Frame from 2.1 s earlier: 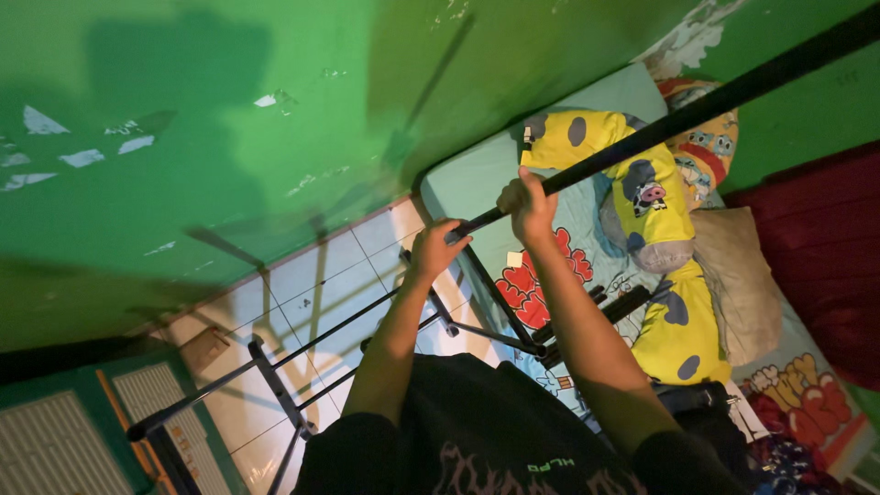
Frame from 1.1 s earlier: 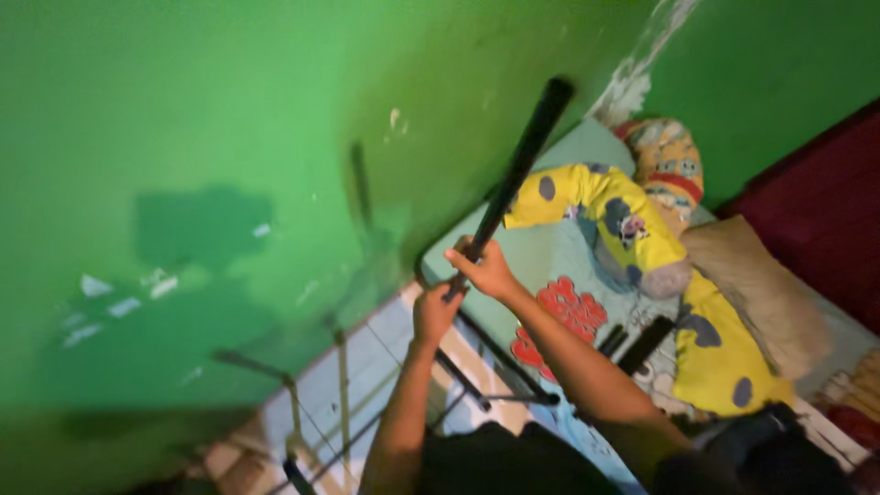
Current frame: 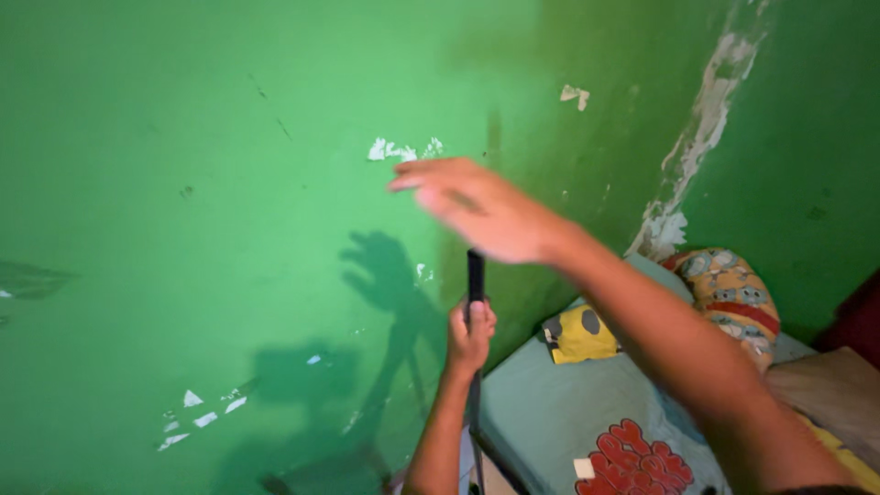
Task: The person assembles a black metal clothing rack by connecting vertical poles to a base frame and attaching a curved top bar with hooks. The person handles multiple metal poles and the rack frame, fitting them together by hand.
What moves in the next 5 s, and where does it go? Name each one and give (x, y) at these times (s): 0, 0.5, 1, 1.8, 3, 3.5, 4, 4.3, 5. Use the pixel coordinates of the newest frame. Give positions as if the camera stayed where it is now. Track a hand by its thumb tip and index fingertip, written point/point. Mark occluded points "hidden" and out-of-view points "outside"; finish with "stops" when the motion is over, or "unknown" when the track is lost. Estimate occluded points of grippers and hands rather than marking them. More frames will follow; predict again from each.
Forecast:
long black metal pole: (476, 316) (462, 343) (468, 355) (487, 301) (483, 350) (482, 349) (504, 345) (515, 347) (509, 342)
left hand: (478, 298)/(487, 308) (460, 288)/(470, 308) (465, 295)/(477, 317) (492, 291)/(506, 297) (483, 320)/(496, 331) (483, 317)/(495, 328) (520, 381)/(513, 390) (522, 394)/(508, 419) (514, 397)/(505, 406)
right hand: (430, 203)/(405, 190) (382, 264)/(380, 243) (386, 274)/(368, 239) (406, 266)/(416, 265) (429, 213)/(414, 224) (399, 247)/(379, 207) (412, 291)/(418, 283) (422, 274)/(434, 273) (510, 344)/(497, 360)

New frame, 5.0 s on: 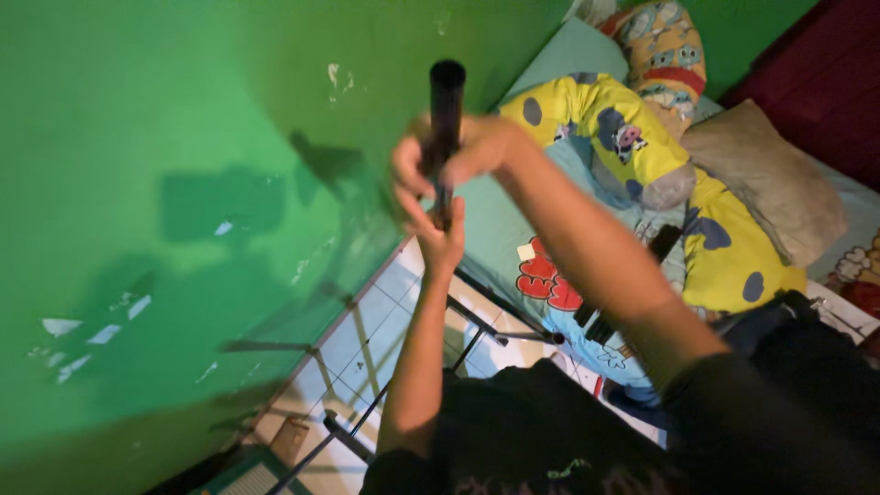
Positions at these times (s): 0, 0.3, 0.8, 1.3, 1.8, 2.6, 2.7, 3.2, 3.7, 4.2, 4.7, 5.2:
long black metal pole: (445, 138) (464, 133) (402, 165) (429, 134) stops
long black metal pole: hidden hidden hidden (677, 228) (677, 228) (691, 243) (691, 243) (714, 245) (765, 141) (641, 73) (675, 77) (701, 93)
left hand: (458, 195)/(449, 206) (470, 203)/(457, 224) (472, 222)/(467, 219) (672, 209)/(654, 199) (717, 237)/(714, 238) (710, 242)/(700, 233) (709, 243)/(699, 236) (721, 260)/(715, 253) (708, 306)/(696, 299) (595, 270)/(573, 257) (585, 259)/(569, 246) (587, 258)/(571, 246)
right hand: (458, 162)/(439, 180) (411, 159)/(448, 180) (427, 183)/(444, 172) (732, 188)/(718, 193) (764, 236)/(752, 243) (718, 241)/(709, 242) (713, 244)/(705, 244) (743, 217)/(735, 227) (790, 165)/(797, 189) (631, 150)/(648, 170) (622, 162)/(634, 181) (632, 166)/(642, 189)

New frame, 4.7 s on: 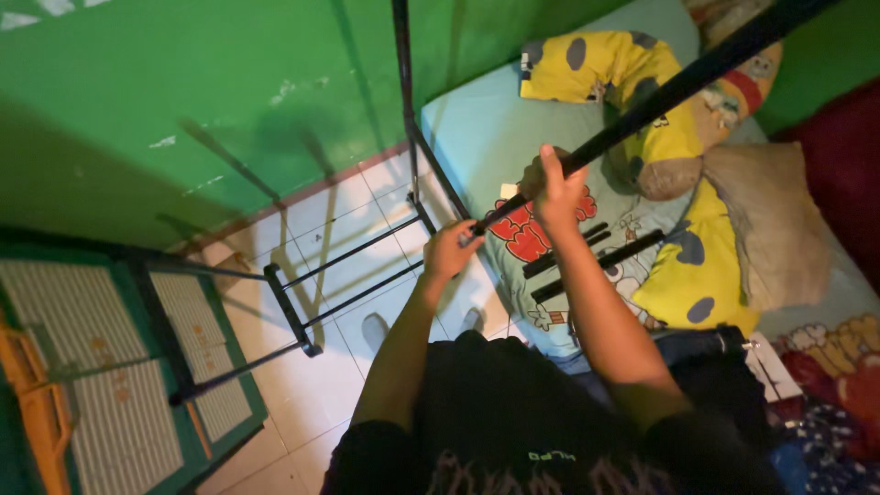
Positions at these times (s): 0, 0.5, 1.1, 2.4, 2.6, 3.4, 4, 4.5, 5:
long black metal pole: (653, 107) (665, 134) (660, 141) (570, 107) (572, 109) (571, 109) (580, 117) (576, 138) (594, 129)
left hand: (483, 242)/(474, 223) (483, 241)/(475, 223) (482, 240)/(472, 220) (692, 84)/(684, 84) (673, 88)/(655, 93) (610, 104)/(612, 109) (624, 113)/(624, 114) (623, 126)/(609, 151) (632, 120)/(632, 107)
right hand: (546, 149)/(549, 176) (552, 158)/(553, 188) (553, 162)/(550, 189) (491, 191)/(489, 180) (526, 229)/(529, 190) unknown

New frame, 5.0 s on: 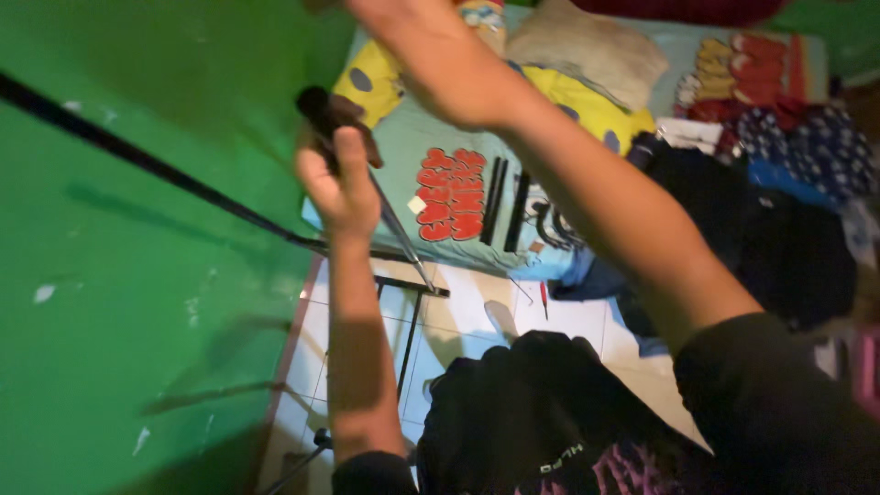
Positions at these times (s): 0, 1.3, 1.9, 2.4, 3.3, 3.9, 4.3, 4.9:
long black metal pole: (344, 151) hidden hidden (479, 184) stops
long black metal pole: (520, 210) (520, 210) (579, 154) (589, 139) (477, 285) (111, 417) outside (36, 377)
left hand: (355, 129)/(354, 114) (565, 211)/(562, 210) (563, 195)/(554, 191) (572, 223)/(568, 222) (525, 422)/(510, 426) outside outside outside
right hand: (366, 15)/(330, 5) (602, 201)/(595, 207) (587, 200)/(581, 207) (578, 185)/(574, 190) (487, 371)/(513, 364) outside outside outside

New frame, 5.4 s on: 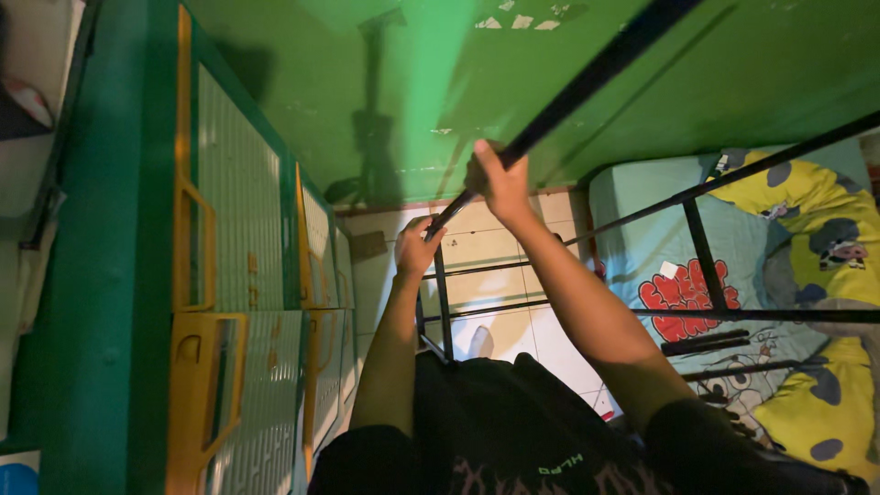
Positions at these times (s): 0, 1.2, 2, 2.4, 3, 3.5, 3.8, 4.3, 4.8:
long black metal pole: (553, 114) (479, 145) (487, 149) (472, 147) (459, 175) (411, 212) stops
long black metal pole: (749, 368) (749, 368) (749, 368) (749, 368) (749, 368) (749, 368) (749, 368) (749, 368) (769, 390)
left hand: (445, 228)/(436, 215) (556, 91)/(559, 93) (545, 108)/(547, 118) (525, 109)/(532, 122) (517, 120)/(530, 109) (584, 204)/(570, 183) (746, 343)/(746, 337) (759, 464)/(753, 462) (733, 421)/(731, 410)
right hand: (479, 141)/(489, 167) outside outside outside outside (751, 442)/(724, 391) outside outside outside/(778, 494)

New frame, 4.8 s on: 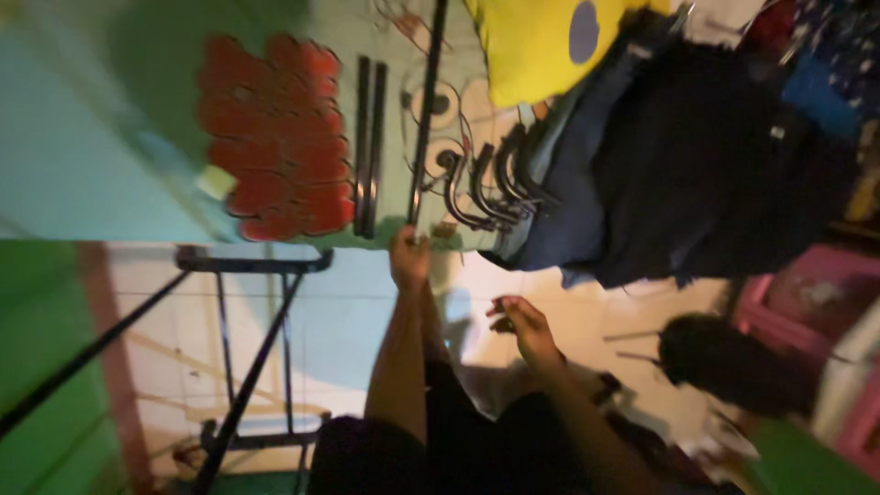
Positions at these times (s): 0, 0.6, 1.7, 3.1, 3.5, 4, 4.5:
long black metal pole: (428, 110) (417, 174) outside outside outside outside outside
left hand: (425, 238)/(412, 231) (407, 320)/(400, 306) outside outside outside outside unknown
right hand: (512, 304)/(497, 307) (483, 293)/(479, 283) unknown

